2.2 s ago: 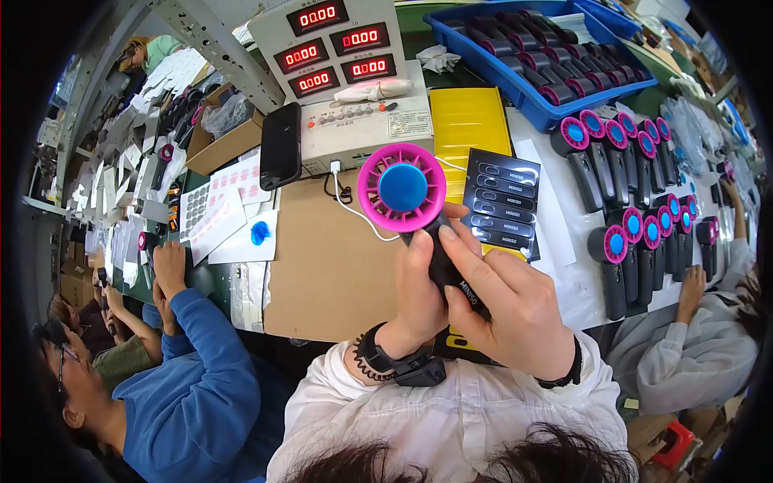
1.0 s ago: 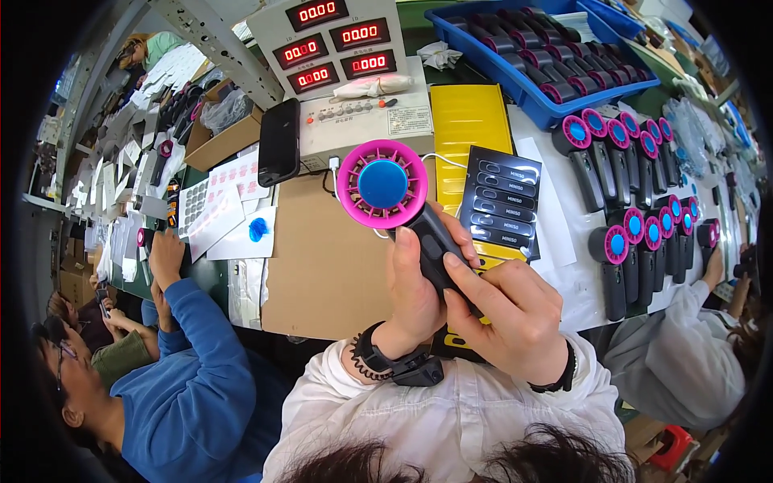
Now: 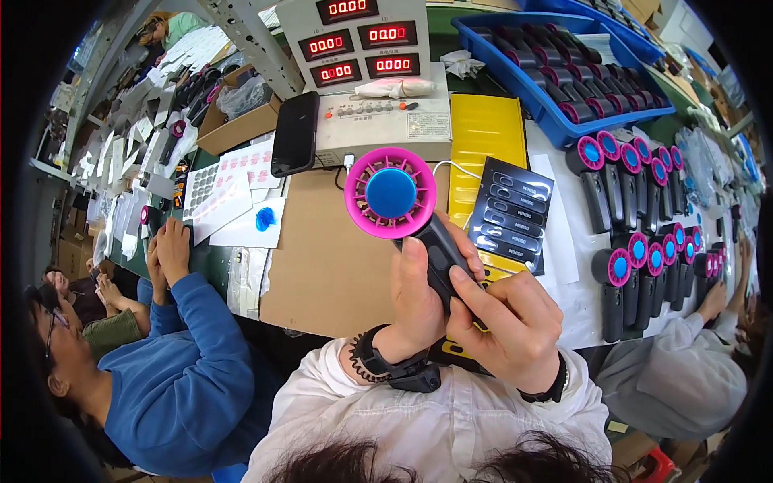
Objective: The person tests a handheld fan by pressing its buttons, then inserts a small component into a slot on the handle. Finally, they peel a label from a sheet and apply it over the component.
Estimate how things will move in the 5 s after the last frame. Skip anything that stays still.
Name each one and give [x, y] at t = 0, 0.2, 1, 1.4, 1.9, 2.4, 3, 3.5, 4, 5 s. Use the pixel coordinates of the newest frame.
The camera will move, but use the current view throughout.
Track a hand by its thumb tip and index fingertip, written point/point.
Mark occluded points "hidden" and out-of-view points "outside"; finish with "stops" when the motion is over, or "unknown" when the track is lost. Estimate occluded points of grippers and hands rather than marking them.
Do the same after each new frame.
black handheld fan with pink ring: [414, 227] [414, 231] [424, 220] [423, 223] [429, 229] [427, 220] [431, 217] [432, 213] [432, 214] [429, 221]
black MINISO label sticker: [444, 266] [443, 268] [446, 251] [444, 255] [458, 279] [455, 271] [452, 272] [450, 268] stops
small black button cap: [435, 254] [434, 257] [438, 244] [437, 247] [439, 243] [440, 240] [441, 237] [439, 235] [439, 233] hidden
left hand: [401, 236]/[452, 232] [400, 238]/[449, 235] [404, 220]/[449, 211] [407, 228]/[449, 205] [422, 234]/[451, 206] [450, 242]/[449, 208] unknown
right hand: [467, 299]/[458, 275] [467, 302]/[459, 278] [460, 290]/[455, 263] [461, 289]/[453, 253] [460, 290]/[453, 246] [460, 306]/[484, 252] [455, 306]/[474, 258] [452, 305]/[469, 257] [451, 305]/[467, 258] [446, 311]/[460, 266]

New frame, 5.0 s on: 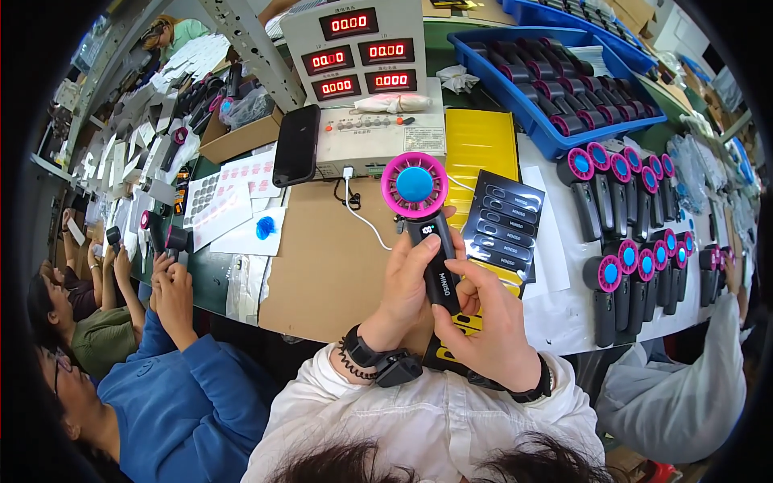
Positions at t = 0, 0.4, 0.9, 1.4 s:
left hand: [429, 237]/[448, 218] [429, 238]/[445, 217] [442, 250]/[444, 212] [442, 251]/[441, 213]

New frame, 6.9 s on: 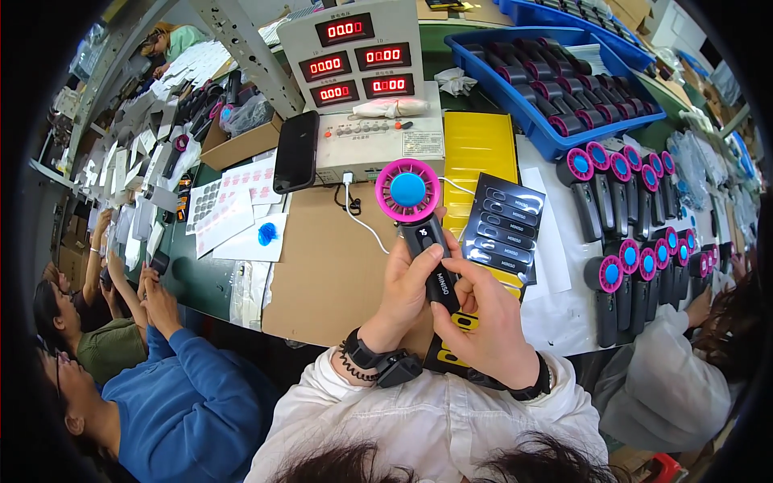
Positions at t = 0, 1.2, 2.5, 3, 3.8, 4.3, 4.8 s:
black handheld fan with pink ring: [420, 227] [398, 226] [394, 223] [402, 216] [427, 206] stops
black MINISO label sticker: [438, 273] [435, 252] [431, 264] [436, 261] [446, 247] [446, 259] [448, 259]
small black button cap: [428, 243] [418, 239] [409, 240] [415, 234] [433, 221] [433, 231] [436, 231]
left hand: [438, 247]/[438, 212] [393, 252]/[407, 197] [425, 245]/[414, 200] [425, 238]/[424, 199] [434, 228]/[442, 210] [438, 239]/[440, 211] [439, 239]/[441, 208]
right hand: [440, 305]/[451, 263] [467, 293]/[473, 281] [450, 302]/[455, 292] [449, 300]/[454, 292] [450, 285]/[455, 277] [448, 300]/[451, 294] [449, 301]/[452, 295]

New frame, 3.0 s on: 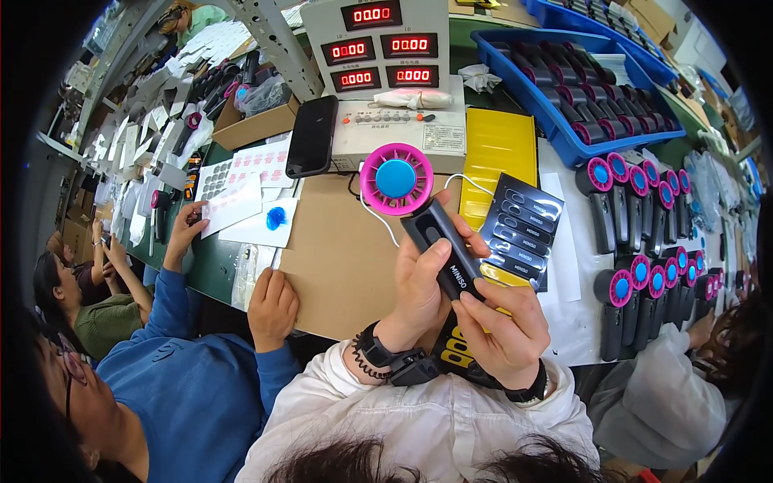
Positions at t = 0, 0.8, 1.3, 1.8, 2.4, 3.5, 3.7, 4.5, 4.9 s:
black handheld fan with pink ring: [420, 215] [446, 206] [444, 213] [445, 210] [437, 210] [446, 240] [454, 244] [425, 233] [424, 237]
black MINISO label sticker: [452, 264] [462, 250] [462, 263] [464, 263] [461, 246] [475, 283] [474, 289] [501, 286] [518, 295]
small black button cap: [432, 234] [450, 223] [451, 233] [453, 233] [452, 232] [464, 261] [467, 266] [433, 247] [429, 250]
left hand: [443, 240]/[443, 199] [451, 230]/[459, 212] [456, 241]/[459, 213] [457, 242]/[460, 209] [427, 230]/[442, 210] [467, 290]/[467, 237] [468, 293]/[471, 243] [439, 274]/[446, 227] [421, 251]/[443, 233]
right hand: [461, 306]/[468, 298] [462, 290]/[469, 282] [459, 305]/[464, 299] [460, 306]/[465, 300] [480, 290]/[488, 285] [481, 298]/[488, 286] [476, 307]/[483, 297] [522, 288]/[529, 278] [530, 319]/[534, 296]

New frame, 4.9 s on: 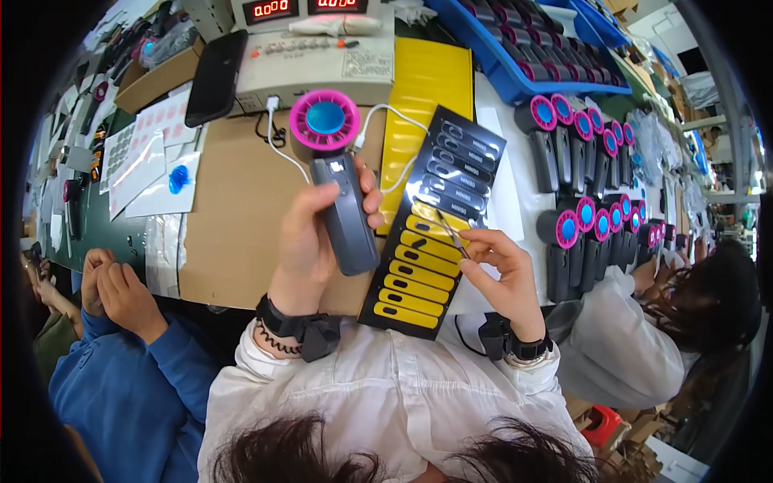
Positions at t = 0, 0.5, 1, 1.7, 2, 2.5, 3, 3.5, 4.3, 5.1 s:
black handheld fan with pink ring: [336, 169] [355, 175] [365, 180] [366, 182] [364, 184] [354, 190] [337, 185] [324, 183] [294, 175] [301, 202]
small black button cap: [343, 185] [360, 190] [371, 203] [381, 198] [381, 201] hidden hidden hidden [346, 205] [365, 219]
left hand: [333, 187]/[359, 164] [337, 174]/[375, 176] [330, 171]/[387, 185] [341, 170]/[392, 188] [342, 179]/[389, 195] [354, 187]/[353, 159] [345, 184]/[334, 166] [326, 179]/[325, 173] [271, 166]/[301, 169] [305, 200]/[301, 200]
right hand: [465, 259]/[468, 234] [446, 270]/[451, 248] [460, 259]/[457, 243] [467, 248]/[464, 239] [462, 246]/[457, 226] [376, 219]/[374, 182] [351, 205]/[346, 184] [340, 205]/[331, 186] [362, 205]/[336, 175] [376, 228]/[354, 178]

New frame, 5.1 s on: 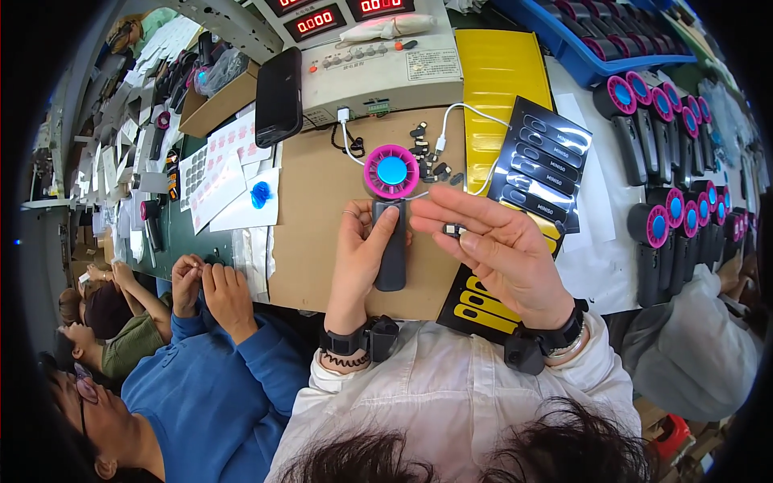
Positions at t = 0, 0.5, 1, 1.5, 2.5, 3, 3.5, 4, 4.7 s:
small black button cap: [453, 229] [459, 241] [456, 254] [459, 249] [442, 251] [451, 238] [456, 239] [458, 238] [460, 227]
left hand: [392, 207]/[389, 206] [384, 214]/[371, 203] [443, 265]/[436, 231] [441, 258]/[436, 233] [430, 268]/[426, 257] [436, 261]/[433, 242] [444, 264]/[438, 251] [445, 259]/[443, 249] [446, 245]/[443, 231]
right hand: [465, 238]/[438, 186] [469, 250]/[446, 194] [476, 261]/[459, 193] [482, 259]/[463, 193] [487, 276]/[489, 225] [471, 246]/[479, 233] [479, 247]/[476, 243] [488, 241]/[481, 238] [489, 239]/[495, 234]

